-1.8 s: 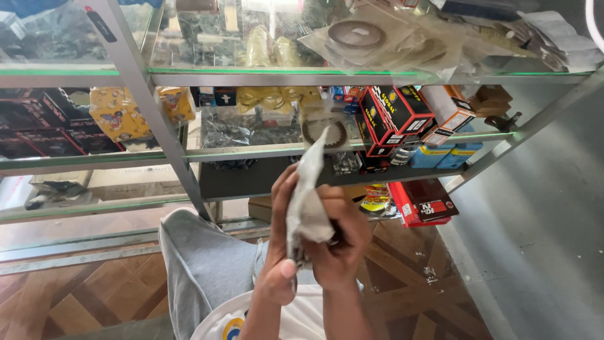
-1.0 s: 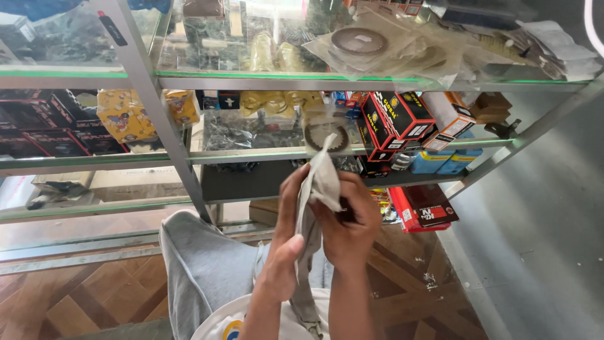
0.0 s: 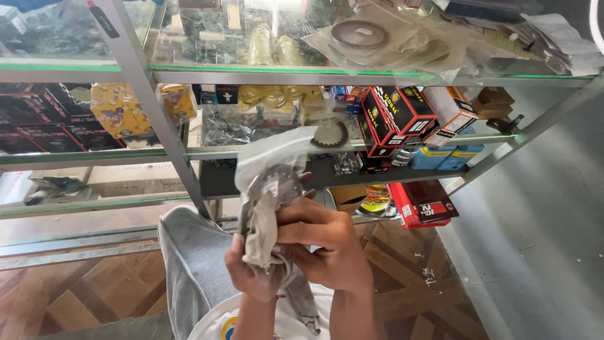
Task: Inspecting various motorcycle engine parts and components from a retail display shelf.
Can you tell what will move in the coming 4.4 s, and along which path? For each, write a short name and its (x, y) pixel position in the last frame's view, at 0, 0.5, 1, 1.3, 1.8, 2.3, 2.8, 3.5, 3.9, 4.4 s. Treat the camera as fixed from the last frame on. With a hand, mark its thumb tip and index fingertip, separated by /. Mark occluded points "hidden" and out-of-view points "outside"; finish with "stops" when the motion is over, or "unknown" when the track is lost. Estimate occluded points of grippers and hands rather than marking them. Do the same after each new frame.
bagged toothed clutch plate: (267, 203) (284, 205) (248, 206) (281, 204) (268, 197) (290, 196) (301, 204) (293, 195) (305, 207) (296, 207)
grey cloth rag: (269, 241) (294, 224) (270, 234) (296, 225) (269, 237) (294, 225) (310, 222) (286, 232) (313, 224) (299, 234)
left hand: (238, 241)/(287, 184) (270, 231)/(277, 173) (224, 239)/(224, 187) (269, 233)/(276, 170) (237, 218)/(269, 177) (266, 218)/(285, 162) (281, 219)/(307, 171) (260, 213)/(299, 168) (290, 224)/(315, 173) (276, 228)/(305, 178)
right hand: (271, 245)/(266, 240) (297, 204)/(295, 194) (273, 229)/(267, 226) (303, 192)/(298, 181) (269, 237)/(269, 232) (295, 207)/(299, 196) (319, 195)/(319, 177) (289, 218)/(287, 211) (327, 188)/(328, 167) (320, 195)/(317, 183)

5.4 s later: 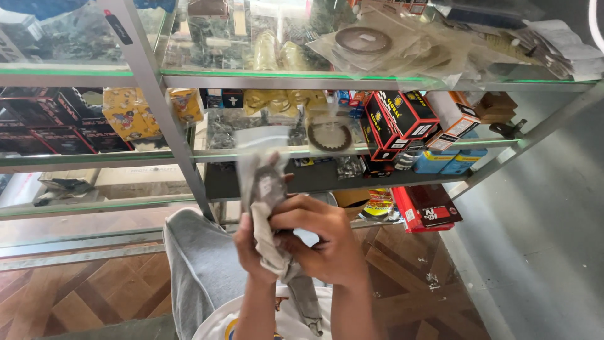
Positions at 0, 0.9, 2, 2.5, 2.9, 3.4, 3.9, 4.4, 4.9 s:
bagged toothed clutch plate: (264, 194) (261, 201) (255, 207) (300, 194) (264, 206) (277, 202) (284, 198) (254, 197) (278, 196)
grey cloth rag: (274, 247) (287, 244) (290, 241) (299, 233) (304, 235) (299, 201) (294, 188) (279, 228) (263, 236)
left hand: (245, 219)/(258, 162) (251, 223)/(246, 166) (232, 217)/(242, 157) (290, 208)/(302, 174) (222, 208)/(241, 158) (285, 196)/(261, 170) (270, 205)/(291, 178) (222, 208)/(251, 164) (241, 201)/(277, 161)
right hand: (275, 235)/(269, 229) (289, 230)/(277, 220) (280, 208)/(278, 202) (300, 202)/(298, 201) (315, 182)/(321, 170) (289, 202)/(289, 190) (300, 178)/(298, 166) (278, 217)/(270, 205) (271, 234)/(269, 231)

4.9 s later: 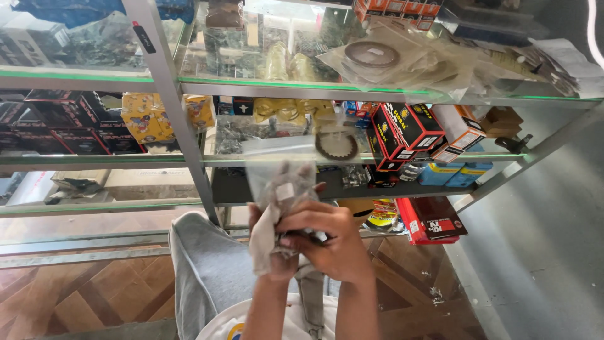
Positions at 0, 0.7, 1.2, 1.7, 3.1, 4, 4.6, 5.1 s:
bagged toothed clutch plate: (287, 200) (300, 194) (312, 197) (284, 197) (303, 207) (262, 206) (365, 59) (375, 54)
grey cloth rag: (272, 238) (284, 230) (317, 226) (287, 233) (297, 212) (323, 225) (341, 178) (341, 179)
left hand: (251, 203)/(287, 166) (289, 193)/(306, 169) (303, 201)/(321, 180) (248, 195)/(281, 163) (276, 212)/(299, 188) (210, 209)/(241, 159) (201, 202)/(225, 161) (211, 197)/(237, 166)
right hand: (280, 236)/(278, 233) (289, 224)/(290, 214) (333, 189)/(330, 174) (285, 239)/(285, 227) (300, 206)/(304, 196) (330, 188)/(314, 182) (371, 80)/(362, 96) (332, 176)/(336, 153)

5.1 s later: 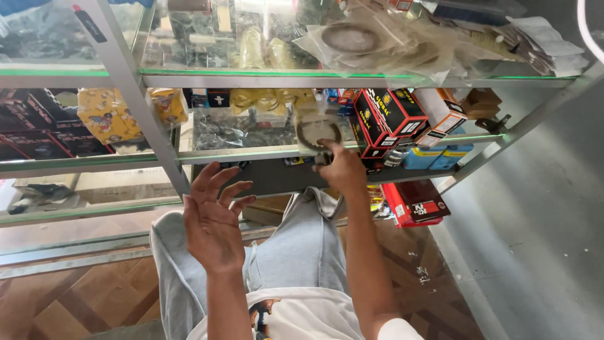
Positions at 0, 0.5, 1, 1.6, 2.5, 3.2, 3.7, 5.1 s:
bagged toothed clutch plate: (318, 133) (319, 134) (264, 178) (239, 179) (286, 205) (283, 206) (275, 208) (268, 199)
grey cloth rag: (324, 170) (335, 161) (299, 195) (227, 204) (301, 203) (294, 194) (278, 201) (274, 229)
left hand: (184, 200)/(211, 164) (196, 192)/(221, 169) (235, 204)/(237, 181) (195, 207)/(234, 166) (248, 218)/(283, 201) (220, 220)/(287, 189) (217, 221)/(280, 206) (208, 219)/(248, 155)
right hand: (315, 168)/(317, 143) (328, 152)/(331, 145) (281, 193)/(285, 185) (230, 217)/(210, 185) (302, 181)/(307, 173) (293, 180)/(296, 177) (276, 202)/(279, 195) (268, 233)/(272, 227)

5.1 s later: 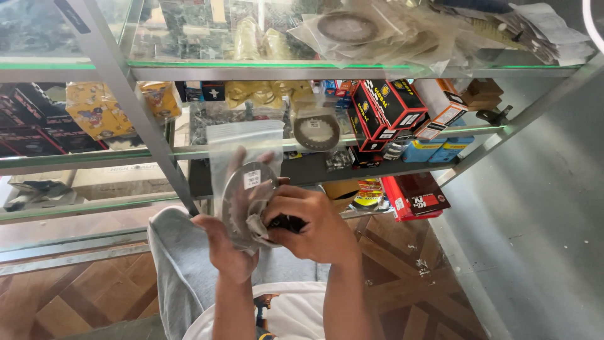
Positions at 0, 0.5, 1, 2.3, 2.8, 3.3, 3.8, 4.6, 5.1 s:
bagged toothed clutch plate: (250, 203) (271, 201) (269, 194) (288, 196) (272, 197) (265, 194) (279, 193) (270, 193) (290, 193)
grey cloth rag: (269, 227) (295, 216) (273, 227) (294, 212) (286, 219) (271, 220) (285, 215) (269, 217) (305, 191)
left hand: (198, 219)/(241, 151) (236, 209)/(277, 162) (230, 196)/(273, 157) (264, 204)/(296, 167) (243, 207)/(284, 170) (223, 199)/(265, 158) (244, 201)/(284, 174) (226, 198)/(272, 159) (290, 205)/(304, 175)
right hand: (263, 231)/(266, 225) (289, 188)/(293, 187) (256, 221)/(263, 215) (294, 179)/(300, 180) (282, 198)/(280, 190) (264, 233)/(265, 221) (277, 206)/(280, 192) (265, 231)/(267, 224) (303, 183)/(305, 175)

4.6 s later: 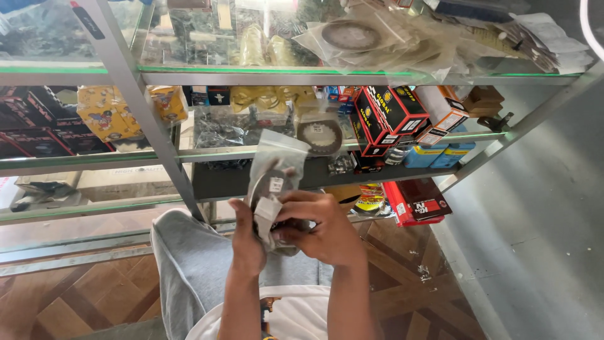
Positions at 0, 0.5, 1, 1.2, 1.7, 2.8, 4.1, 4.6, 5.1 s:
bagged toothed clutch plate: (275, 195) (294, 196) (281, 208) (277, 209) (267, 213) (235, 241) (335, 34) (332, 39) (332, 39)
grey cloth rag: (274, 219) (308, 194) (335, 173) (306, 169) (274, 176) (236, 189) (333, 120) (282, 163) (291, 195)
left hand: (232, 200)/(276, 163) (294, 207)/(308, 179) (261, 182)/(263, 182) (255, 180)/(256, 170) (240, 182)/(255, 196) (227, 182)/(234, 205) (164, 200)/(186, 201) (161, 199)/(180, 202) (163, 198)/(179, 201)
right hand: (269, 233)/(271, 226) (306, 186)/(309, 179) (333, 173)/(342, 161) (300, 178)/(308, 168) (268, 196)/(271, 188) (236, 202)/(234, 195) (344, 33)/(354, 54) (275, 145)/(285, 108) (274, 154)/(273, 138)

